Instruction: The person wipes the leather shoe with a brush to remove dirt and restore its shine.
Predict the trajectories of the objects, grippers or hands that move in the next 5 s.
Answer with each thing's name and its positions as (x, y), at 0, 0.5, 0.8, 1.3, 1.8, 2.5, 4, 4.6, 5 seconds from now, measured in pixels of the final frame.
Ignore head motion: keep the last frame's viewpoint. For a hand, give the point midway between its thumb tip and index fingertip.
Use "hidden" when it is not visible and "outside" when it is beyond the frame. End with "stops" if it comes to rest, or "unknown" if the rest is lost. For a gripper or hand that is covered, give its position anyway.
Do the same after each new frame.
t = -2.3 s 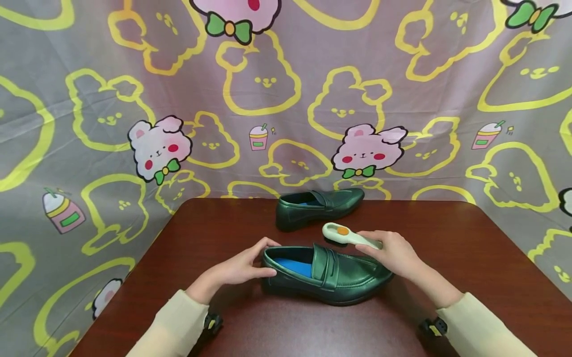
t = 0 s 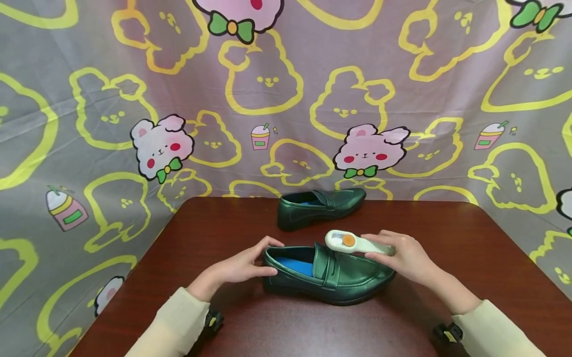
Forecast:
pale green brush with orange button: (357, 244) (339, 268) (354, 243) (356, 261) (358, 270) (362, 242) (367, 244) (371, 268) (374, 271)
right hand: (363, 250) (348, 270) (359, 249) (363, 265) (364, 271) (367, 247) (374, 249) (378, 272) (381, 275)

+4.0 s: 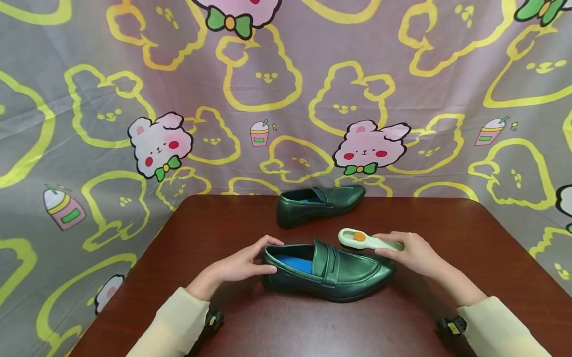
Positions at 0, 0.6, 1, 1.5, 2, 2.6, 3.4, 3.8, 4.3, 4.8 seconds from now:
pale green brush with orange button: (367, 241) (371, 265) (374, 268) (372, 272) (377, 240) (377, 241) (381, 260) (383, 260) (373, 279) (399, 260)
right hand: (374, 246) (378, 269) (381, 272) (379, 274) (382, 245) (384, 246) (388, 264) (390, 265) (380, 282) (407, 267)

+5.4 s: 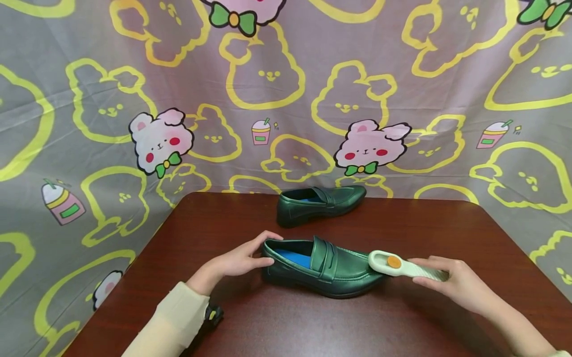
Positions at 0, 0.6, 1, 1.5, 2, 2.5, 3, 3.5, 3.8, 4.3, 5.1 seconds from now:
pale green brush with orange button: (403, 267) (391, 275) (419, 255) (388, 257) (386, 246) (386, 241) (381, 244) (402, 239) (399, 239) (399, 241) (404, 241)
right hand: (411, 271) (401, 278) (426, 261) (396, 262) (393, 252) (390, 247) (387, 250) (411, 244) (408, 244) (407, 246) (413, 246)

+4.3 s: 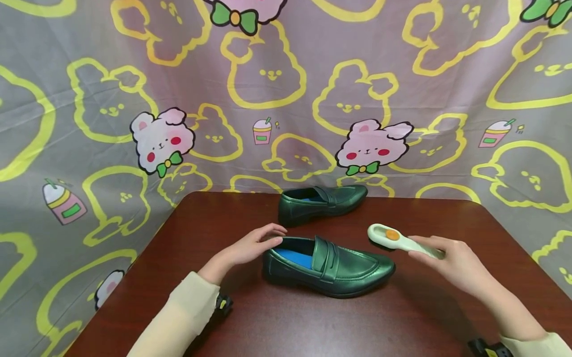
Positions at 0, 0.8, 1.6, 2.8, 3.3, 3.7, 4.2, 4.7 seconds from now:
pale green brush with orange button: (401, 241) (407, 241) (410, 240) (415, 242) stops
left hand: (283, 237) (283, 262) (282, 253) (278, 251) (277, 261) (276, 259) stops
right hand: (409, 247) (415, 247) (419, 245) (423, 248) stops

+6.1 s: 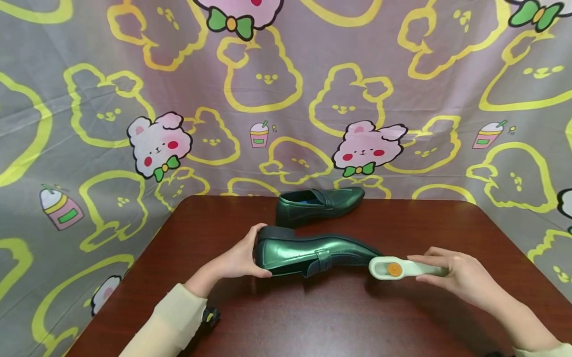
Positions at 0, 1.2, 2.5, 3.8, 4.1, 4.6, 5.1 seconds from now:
pale green brush with orange button: (404, 269) (384, 268) (385, 249) (373, 262) (383, 244) (363, 268) (379, 238)
right hand: (414, 272) (394, 270) (394, 254) (382, 266) (392, 250) (374, 268) (387, 244)

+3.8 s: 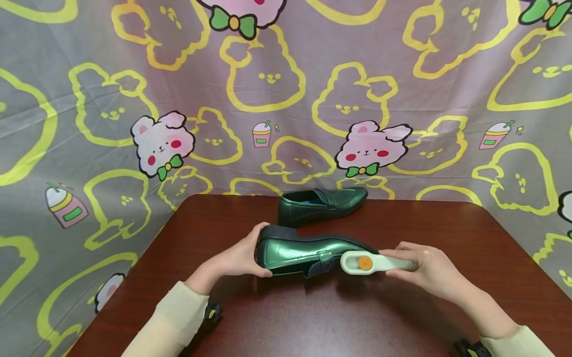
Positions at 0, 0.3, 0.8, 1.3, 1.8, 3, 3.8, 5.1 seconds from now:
pale green brush with orange button: (375, 263) (386, 245) (365, 268) (382, 238) (370, 241) (366, 247) (367, 240) (349, 248)
right hand: (384, 267) (395, 251) (376, 269) (389, 245) (378, 246) (375, 251) (375, 246) (357, 251)

